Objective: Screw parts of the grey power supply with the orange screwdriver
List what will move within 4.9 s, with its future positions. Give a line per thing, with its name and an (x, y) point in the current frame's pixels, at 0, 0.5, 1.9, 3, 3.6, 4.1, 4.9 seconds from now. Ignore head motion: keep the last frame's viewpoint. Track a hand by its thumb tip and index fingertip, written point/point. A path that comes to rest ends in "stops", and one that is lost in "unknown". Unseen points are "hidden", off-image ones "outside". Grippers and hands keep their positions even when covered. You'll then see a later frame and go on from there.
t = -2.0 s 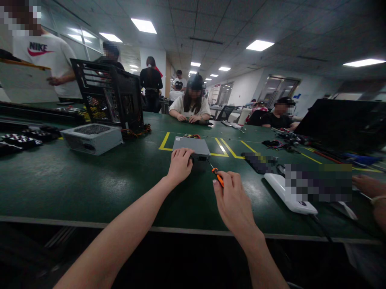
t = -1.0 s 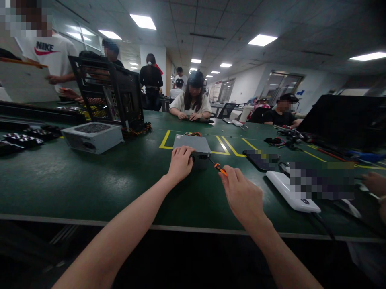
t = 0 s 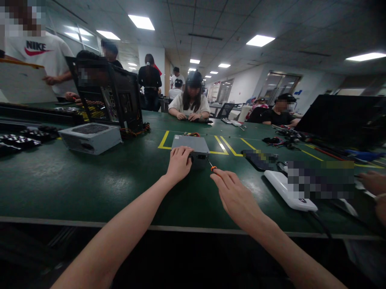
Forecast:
orange and black screwdriver: (214, 169) (215, 168) (223, 169) (220, 173) (216, 168) (221, 167) (220, 170)
left hand: (189, 159)/(195, 152) (189, 159)/(195, 152) (184, 166)/(192, 156) (190, 167)/(202, 158) (191, 167)/(202, 157) (194, 168)/(206, 159) (195, 167)/(208, 158)
right hand: (221, 185)/(212, 176) (218, 180)/(217, 172) (227, 179)/(226, 172) (216, 179)/(220, 171) (218, 176)/(216, 170) (221, 172)/(222, 167) (220, 175)/(222, 169)

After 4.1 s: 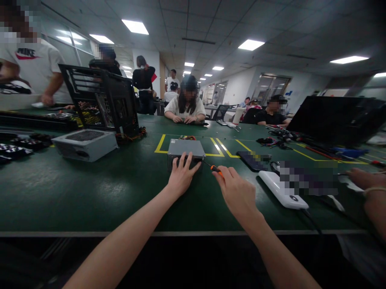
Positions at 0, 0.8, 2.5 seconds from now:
grey power supply with coloured cables: (186, 151) (186, 151) (179, 157)
orange and black screwdriver: (216, 170) (214, 173) (204, 161)
left hand: (190, 172)/(201, 162) (191, 171)/(203, 161) (186, 178)/(192, 162)
right hand: (215, 175)/(217, 170) (215, 179)/(216, 172) (197, 157)/(194, 157)

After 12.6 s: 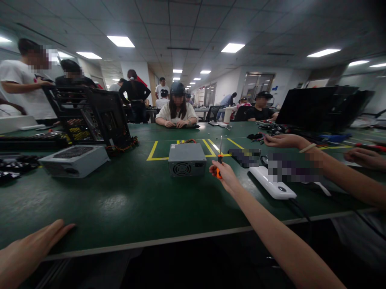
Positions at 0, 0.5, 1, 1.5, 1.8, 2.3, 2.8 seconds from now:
grey power supply with coloured cables: (187, 158) (187, 158) (187, 157) (187, 143) (186, 156) stops
orange and black screwdriver: (220, 163) (218, 163) (208, 149) (212, 139) (208, 150) (212, 164) (218, 176)
right hand: (212, 162)/(212, 165) (210, 162)/(210, 165) (200, 148)/(198, 150) (199, 136)/(198, 138) (199, 146)/(198, 148) (205, 156)/(204, 158) (205, 155)/(205, 159)

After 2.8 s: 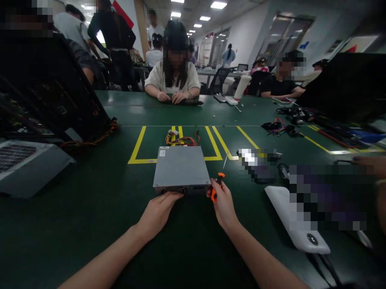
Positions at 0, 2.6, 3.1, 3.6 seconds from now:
orange and black screwdriver: (220, 179) (214, 200) (211, 179) (209, 164)

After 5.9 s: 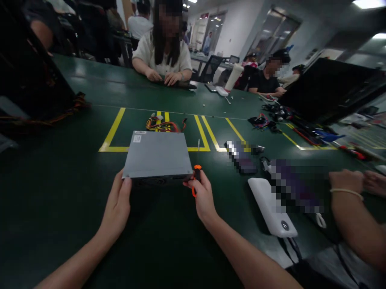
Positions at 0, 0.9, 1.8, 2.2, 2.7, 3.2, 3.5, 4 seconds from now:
orange and black screwdriver: (197, 171) (208, 170) (188, 202) (189, 205) (190, 207) (212, 214) (225, 231) (209, 230)
small screw: hidden hidden hidden hidden hidden (160, 205) (155, 217) (157, 221)
right hand: (189, 180)/(188, 173) (202, 204)/(200, 197) (178, 269)/(174, 244) (177, 267)/(173, 242) (179, 265)/(179, 236) (204, 287)/(209, 251) outside outside

